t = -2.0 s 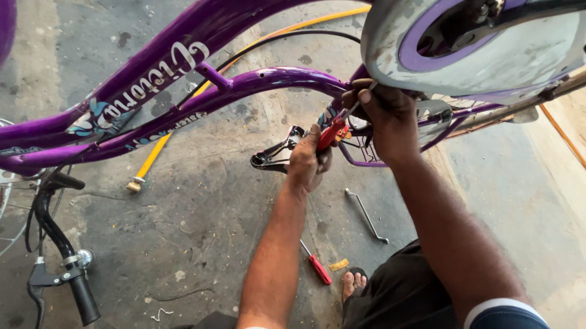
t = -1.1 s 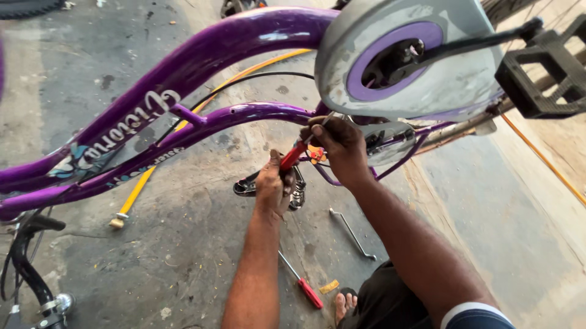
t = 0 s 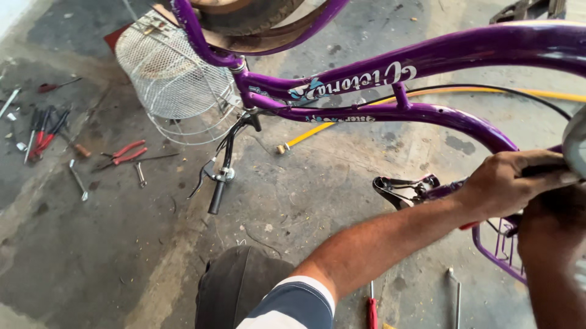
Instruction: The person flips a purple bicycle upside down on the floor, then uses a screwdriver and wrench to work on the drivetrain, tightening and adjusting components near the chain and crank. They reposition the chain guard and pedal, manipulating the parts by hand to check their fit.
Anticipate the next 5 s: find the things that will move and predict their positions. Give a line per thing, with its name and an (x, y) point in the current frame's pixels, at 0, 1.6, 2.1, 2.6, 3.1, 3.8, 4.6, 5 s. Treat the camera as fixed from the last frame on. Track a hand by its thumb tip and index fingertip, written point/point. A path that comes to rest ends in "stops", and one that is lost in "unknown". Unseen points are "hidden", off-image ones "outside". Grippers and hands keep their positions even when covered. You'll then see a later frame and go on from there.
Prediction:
short red-handled screwdriver: (472, 224) hidden (457, 223) (404, 262) (420, 273) stops
grey and purple chain guard: (577, 142) (577, 142) (577, 142) (577, 142) (577, 142) outside (573, 172) outside
left hand: (567, 182)/(568, 171) (550, 187)/(550, 188) (561, 188)/(565, 191) (398, 166)/(403, 170) (358, 218)/(351, 214) (560, 151)/(548, 126) (485, 153)/(460, 132) (529, 137)/(485, 98)
right hand: (532, 191)/(534, 186) (492, 206)/(490, 198) (480, 205)/(478, 201) (405, 239)/(406, 242) (374, 269)/(377, 255) (404, 257)/(404, 236) (561, 254)/(567, 236) outside

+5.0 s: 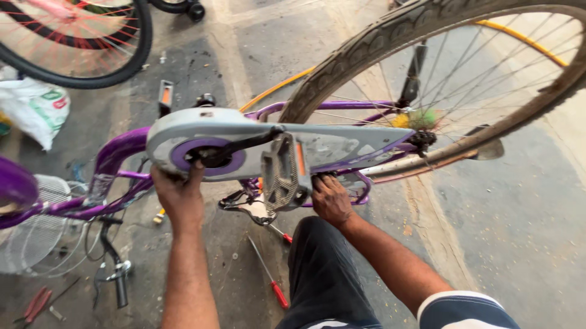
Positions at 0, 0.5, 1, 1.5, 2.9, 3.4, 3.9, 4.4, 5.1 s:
grey and purple chain guard: (256, 148) (288, 143) (301, 133) (299, 133) (305, 141) (313, 144) (300, 144) (276, 140) (276, 140)
grey pedal on black crank arm: (286, 172) (286, 172) (286, 172) (286, 172) (195, 156) (205, 162) (195, 159) (170, 167) (170, 167)
left hand: (200, 163)/(170, 154) (209, 161)/(179, 154) (212, 158)/(175, 140) (208, 159)/(173, 140) (208, 160)/(173, 141) (200, 162)/(172, 140) (191, 159)/(176, 144) (150, 149)/(129, 142) (117, 159)/(129, 155)
right hand: (307, 192)/(307, 185) (300, 185)/(296, 181) (296, 187)/(290, 173) (293, 187)/(289, 173) (215, 120)/(204, 89) (224, 131)/(216, 98) (220, 131)/(198, 93) (293, 218)/(294, 206) (307, 250)/(302, 245)

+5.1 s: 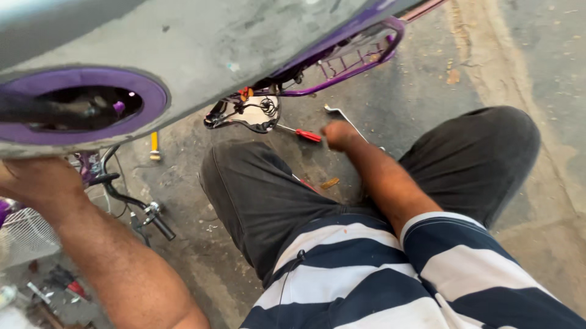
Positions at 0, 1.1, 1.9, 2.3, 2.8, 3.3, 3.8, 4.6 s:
short red-handled screwdriver: (300, 133) (483, 91) (470, 64) (466, 63) (450, 57) (456, 46) (461, 59) (467, 47)
grey and purple chain guard: (183, 59) (183, 59) (254, 5) (256, 3) (264, 6) (259, 9) (257, 6) (261, 4)
left hand: (11, 135)/(31, 116) (365, 99)/(362, 80) outside outside outside outside outside outside
right hand: (328, 139)/(320, 134) (474, 112)/(481, 82) (462, 81)/(477, 48) (459, 82)/(472, 48) (437, 83)/(441, 62) (460, 76)/(472, 39) (471, 66)/(468, 43) (471, 72)/(479, 44)

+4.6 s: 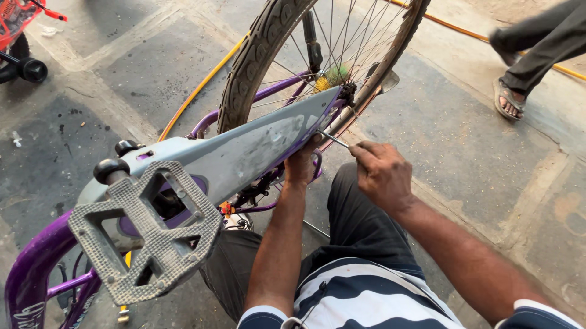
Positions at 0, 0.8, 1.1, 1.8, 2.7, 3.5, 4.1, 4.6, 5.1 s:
short red-handled screwdriver: (348, 147) (350, 150) (350, 151) (347, 147) (345, 148) (357, 148) (356, 137) (353, 137) (348, 147)
grey and purple chain guard: (231, 158) (229, 158) (230, 157) (230, 157) (228, 154) (227, 157) (218, 157) stops
left hand: (320, 134)/(312, 125) (319, 134)/(311, 125) (320, 133)/(312, 124) (317, 133)/(309, 123) (317, 132)/(309, 123) (312, 140)/(309, 139) (317, 100)/(314, 91) (310, 99)/(316, 94) (313, 101)/(315, 98)
right hand: (357, 159)/(354, 146) (357, 158)/(354, 146) (356, 157)/(350, 146) (355, 162)/(349, 150) (354, 162)/(346, 147) (363, 153)/(360, 141) (363, 141)/(359, 134) (360, 140)/(355, 136) (354, 144)/(345, 143)

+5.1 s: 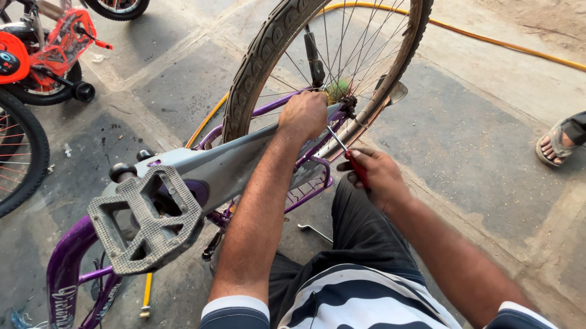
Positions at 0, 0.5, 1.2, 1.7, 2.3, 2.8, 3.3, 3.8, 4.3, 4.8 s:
short red-handled screwdriver: (349, 156) (350, 145) (350, 140) (353, 151) (352, 145) (352, 156) (350, 147) (352, 155) (350, 147) (352, 154)
left hand: (315, 114)/(318, 110) (319, 113)/(321, 109) (323, 109)/(324, 114) (323, 111)/(325, 116) (320, 114)/(322, 117) (316, 117)/(319, 119) (314, 118)/(319, 117) (315, 118)/(319, 117) (315, 120)/(322, 116) (330, 99)/(311, 114)
right hand: (353, 153)/(346, 152) (356, 157)/(351, 145) (356, 159)/(354, 143) (356, 160)/(355, 145) (362, 153)/(360, 140) (357, 161)/(351, 151) (360, 157)/(357, 146) (359, 160)/(352, 150) (361, 159)/(359, 145) (360, 158)/(352, 150)

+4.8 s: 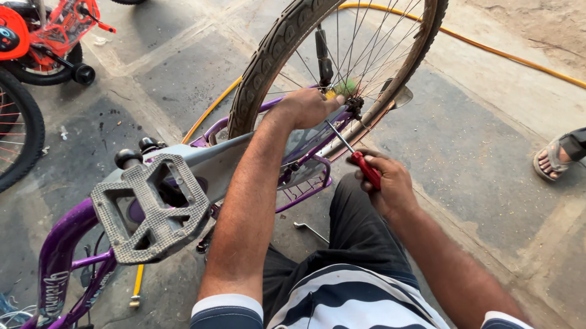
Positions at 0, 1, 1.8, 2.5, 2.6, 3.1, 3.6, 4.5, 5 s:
short red-handled screwdriver: (355, 155) (356, 153) (353, 153) (349, 157) (351, 155) (351, 161) (354, 155) (403, 205) hidden
left hand: (337, 98)/(317, 113) (344, 95)/(321, 115) (320, 114)/(323, 112) (320, 114)/(323, 112) (320, 114)/(326, 112) (319, 114)/(325, 111) (315, 113)/(326, 102) (344, 113)/(345, 107) (313, 163)/(313, 155)
right hand: (363, 160)/(356, 151) (363, 160)/(358, 148) (358, 162)/(355, 151) (354, 167)/(348, 153) (357, 165)/(355, 146) (358, 165)/(351, 156) (356, 166)/(359, 150) (398, 196)/(403, 193) (384, 168)/(388, 162)

